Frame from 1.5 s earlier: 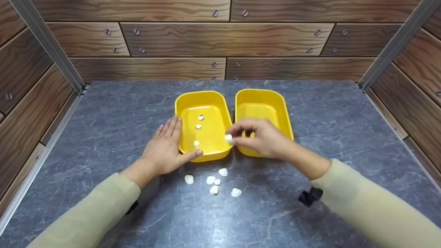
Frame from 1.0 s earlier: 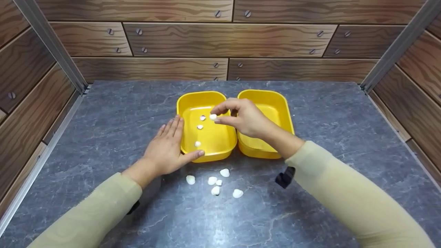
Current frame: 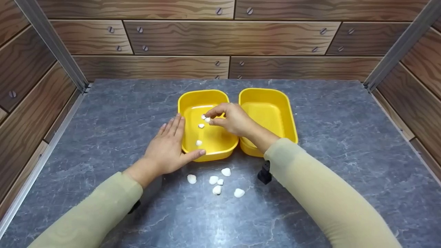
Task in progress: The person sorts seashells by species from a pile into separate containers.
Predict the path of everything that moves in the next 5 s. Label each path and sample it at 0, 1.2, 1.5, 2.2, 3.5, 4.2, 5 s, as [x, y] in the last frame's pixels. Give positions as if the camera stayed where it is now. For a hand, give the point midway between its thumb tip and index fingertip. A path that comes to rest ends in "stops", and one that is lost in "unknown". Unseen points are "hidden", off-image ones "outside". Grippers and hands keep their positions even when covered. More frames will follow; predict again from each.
small white seashell with dark edge: [207, 120] [194, 137] stops
right hand: [213, 123] [226, 148] [229, 170] [230, 186] stops

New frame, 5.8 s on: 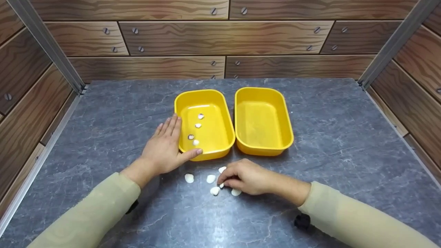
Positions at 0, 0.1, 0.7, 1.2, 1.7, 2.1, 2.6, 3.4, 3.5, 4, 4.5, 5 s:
small white seashell: [221, 186] [221, 186] [223, 185] [220, 165] [213, 126] [206, 117] [204, 117] [198, 136] stops
right hand: [227, 186] [227, 186] [228, 188] [226, 169] [219, 129] [212, 121] [211, 121] [218, 113] [221, 110] [253, 99] [278, 111] [281, 130]

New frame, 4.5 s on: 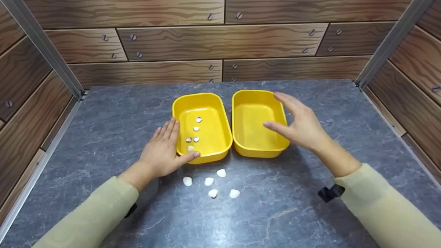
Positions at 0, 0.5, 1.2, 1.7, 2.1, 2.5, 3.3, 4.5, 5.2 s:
right hand: [274, 113] [278, 131] unknown

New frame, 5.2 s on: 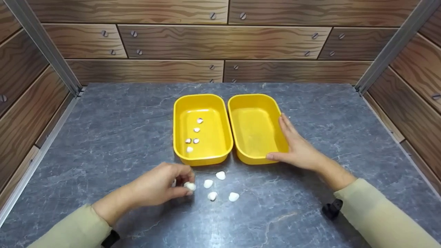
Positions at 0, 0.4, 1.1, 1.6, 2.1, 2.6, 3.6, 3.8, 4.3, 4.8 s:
white ribbed seashell: [190, 186] [212, 162] [245, 127] [251, 133] [243, 150] stops
left hand: [199, 191] [220, 168] [253, 133] [259, 137] [252, 136] [233, 176] [215, 186] stops

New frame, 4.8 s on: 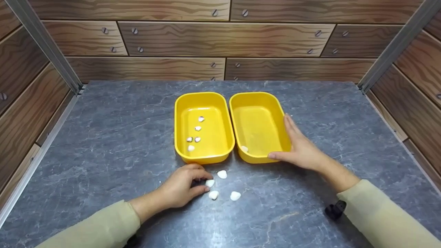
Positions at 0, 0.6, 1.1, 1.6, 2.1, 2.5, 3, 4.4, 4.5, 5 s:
white ribbed seashell: [209, 183] [209, 182] [208, 182] [210, 179] [232, 140] [252, 117] [256, 109] [250, 122] stops
left hand: [219, 185] [218, 185] [217, 186] [218, 183] [239, 145] [259, 124] [263, 116] [264, 112] [265, 110] [260, 122]

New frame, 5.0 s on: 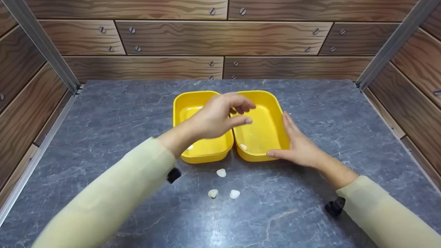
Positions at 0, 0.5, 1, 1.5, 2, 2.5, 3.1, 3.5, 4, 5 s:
cream ribbed seashell: [213, 194] [213, 194] [213, 194] [213, 194] [213, 194] [212, 194] [212, 193] [213, 192] [218, 185] [248, 115]
left hand: [259, 120] [246, 164] [234, 192] [221, 197] [223, 196] [223, 196] [221, 196] [221, 195] [227, 189] [256, 121]

